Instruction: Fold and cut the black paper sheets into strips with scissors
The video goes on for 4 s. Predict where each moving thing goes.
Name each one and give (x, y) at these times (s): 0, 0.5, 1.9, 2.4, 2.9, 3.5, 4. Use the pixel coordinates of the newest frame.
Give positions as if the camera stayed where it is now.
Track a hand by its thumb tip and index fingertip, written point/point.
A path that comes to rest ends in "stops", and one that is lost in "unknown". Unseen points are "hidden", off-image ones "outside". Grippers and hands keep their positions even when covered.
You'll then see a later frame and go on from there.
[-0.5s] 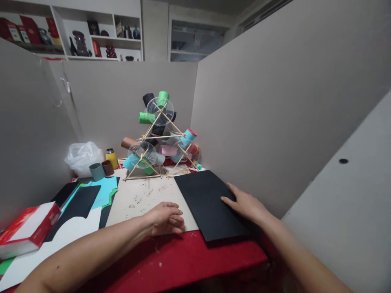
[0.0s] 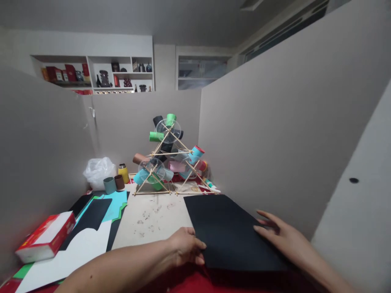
black paper sheet: (229, 232) (178, 246) (163, 248) (160, 239) (156, 216) (171, 208) (162, 202)
black paper sheet: (229, 232) (177, 247) (164, 249) (160, 240) (157, 216) (172, 208) (163, 202)
left hand: (209, 246)/(203, 235) (152, 256)/(155, 240) (163, 242)/(167, 226) (158, 232)/(164, 221) (136, 223)/(144, 214) (140, 220)/(142, 228) (130, 209)/(134, 217)
right hand: (256, 222)/(254, 211) (221, 254)/(205, 230) (186, 241)/(171, 234) (187, 237)/(172, 238) (183, 221)/(179, 220) (184, 214)/(189, 222) (195, 205)/(189, 214)

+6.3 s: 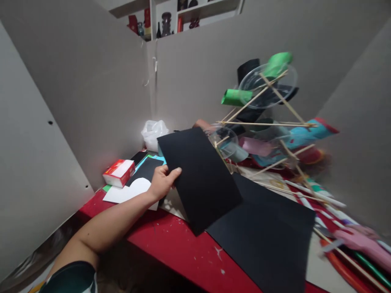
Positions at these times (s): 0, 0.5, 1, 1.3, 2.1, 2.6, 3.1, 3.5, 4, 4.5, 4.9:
black paper sheet: hidden (147, 159) (234, 204) (239, 221) (243, 250) (241, 261) (275, 292) hidden (283, 263) (199, 232) hidden
stack of white, black, blue and green papers: (142, 175) (142, 175) (142, 175) (142, 175) (142, 175) (146, 173) (149, 169) (144, 169) (140, 170) (135, 171) (134, 172)
left hand: (182, 168)/(179, 177) (178, 180)/(184, 173) (191, 205)/(206, 197) (195, 209)/(208, 201) (170, 197)/(176, 184) (162, 192)/(171, 179) (164, 179)/(173, 172) (160, 173)/(171, 165) (157, 166)/(167, 158) (155, 164)/(164, 155) (155, 163)/(164, 155)

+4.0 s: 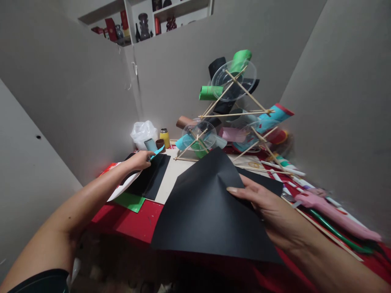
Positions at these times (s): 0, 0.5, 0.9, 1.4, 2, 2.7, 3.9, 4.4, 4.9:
black paper sheet: (266, 182) (266, 182) (266, 182) (266, 182) (266, 182) (266, 182) (252, 211) (264, 208) (270, 209)
black paper sheet: (211, 210) (162, 200) (152, 188) (148, 177) (142, 185) (169, 183) stops
stack of white, black, blue and green papers: (133, 171) (126, 172) (126, 174) (129, 172) (132, 176) (134, 173) (142, 172) stops
left hand: (148, 165)/(156, 156) (145, 163)/(153, 154) (145, 163)/(153, 154) (147, 163)/(154, 154) (157, 170)/(160, 167) (158, 174)/(160, 172) (186, 176)/(184, 171) (214, 184)/(206, 177) (208, 182)/(204, 178)
right hand: (225, 189)/(216, 171) (195, 196)/(190, 184) (179, 186)/(175, 178) (163, 171)/(163, 172) (158, 174)/(159, 178) (179, 177)/(180, 181) (279, 215)/(269, 205) (283, 218)/(272, 212) (300, 222)/(281, 211)

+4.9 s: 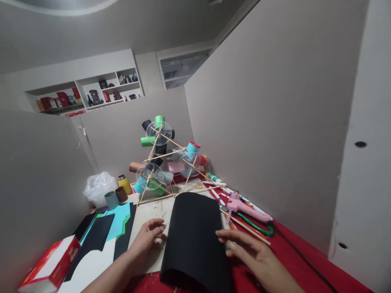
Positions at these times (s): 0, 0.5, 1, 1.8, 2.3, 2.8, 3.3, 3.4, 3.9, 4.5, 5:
black paper sheet: (195, 240) (191, 238) (155, 232) (168, 211) (191, 273) (191, 273) (191, 273) (191, 273) (191, 273) (197, 264) (185, 280)
left hand: (166, 227)/(164, 222) (161, 229)/(163, 220) (148, 238)/(153, 233) (140, 224)/(144, 224) (135, 221)/(131, 211) (199, 237)/(201, 228) (203, 223)/(201, 228) (203, 222)/(199, 228) (198, 267)/(185, 285) (187, 234)/(182, 218) (173, 235)/(167, 236)
right hand: (226, 240)/(217, 234) (223, 232)/(213, 228) (184, 244)/(171, 227) (201, 179)/(199, 185) (216, 172)/(203, 175) (192, 187)/(173, 189) (193, 187)/(175, 188) (193, 187)/(175, 189) (197, 184)/(182, 187) (195, 184)/(184, 188) (197, 182)/(187, 186)

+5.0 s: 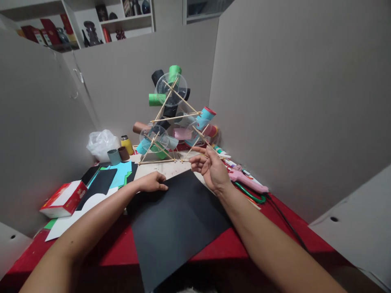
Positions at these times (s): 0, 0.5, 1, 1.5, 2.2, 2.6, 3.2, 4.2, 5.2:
black paper sheet: (176, 221) (150, 222) (146, 224) (159, 205) (166, 209) (170, 209) (168, 208) (168, 208) (169, 216)
left hand: (170, 190)/(164, 190) (140, 195)/(144, 192) (136, 198)/(139, 196) (137, 187)/(141, 183) (149, 184)/(150, 182) (151, 192)/(154, 188) (148, 185)/(150, 187) (147, 186)/(150, 186) (149, 190)/(149, 189)
right hand: (206, 145)/(193, 149) (176, 170)/(177, 171) (172, 173)/(173, 171) (182, 168)/(177, 174) (178, 182)/(174, 178) (177, 183)/(175, 182) (179, 186)/(176, 184) stops

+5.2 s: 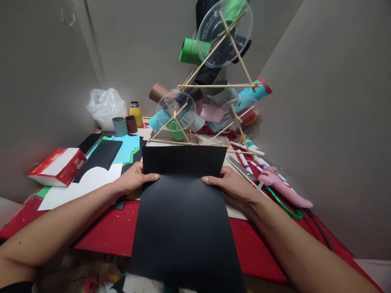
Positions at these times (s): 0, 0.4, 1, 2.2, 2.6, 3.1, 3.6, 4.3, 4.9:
black paper sheet: (183, 212) (183, 226) (192, 218) (196, 217) (192, 182) (192, 188) (198, 197) (194, 184) (191, 201)
left hand: (161, 178)/(161, 174) (161, 178)/(163, 174) (146, 182)/(152, 181) (185, 175)/(177, 182) (167, 158)/(162, 164) (175, 170)/(165, 167) (160, 175)/(151, 143) (151, 188)/(155, 184) (148, 215)/(164, 208)
right hand: (202, 180)/(199, 177) (205, 179)/(199, 173) (209, 177)/(208, 178) (224, 154)/(203, 157) (249, 141)/(239, 139) (201, 175)/(196, 180) (218, 203)/(215, 201) (246, 215)/(234, 184) (235, 232)/(218, 223)

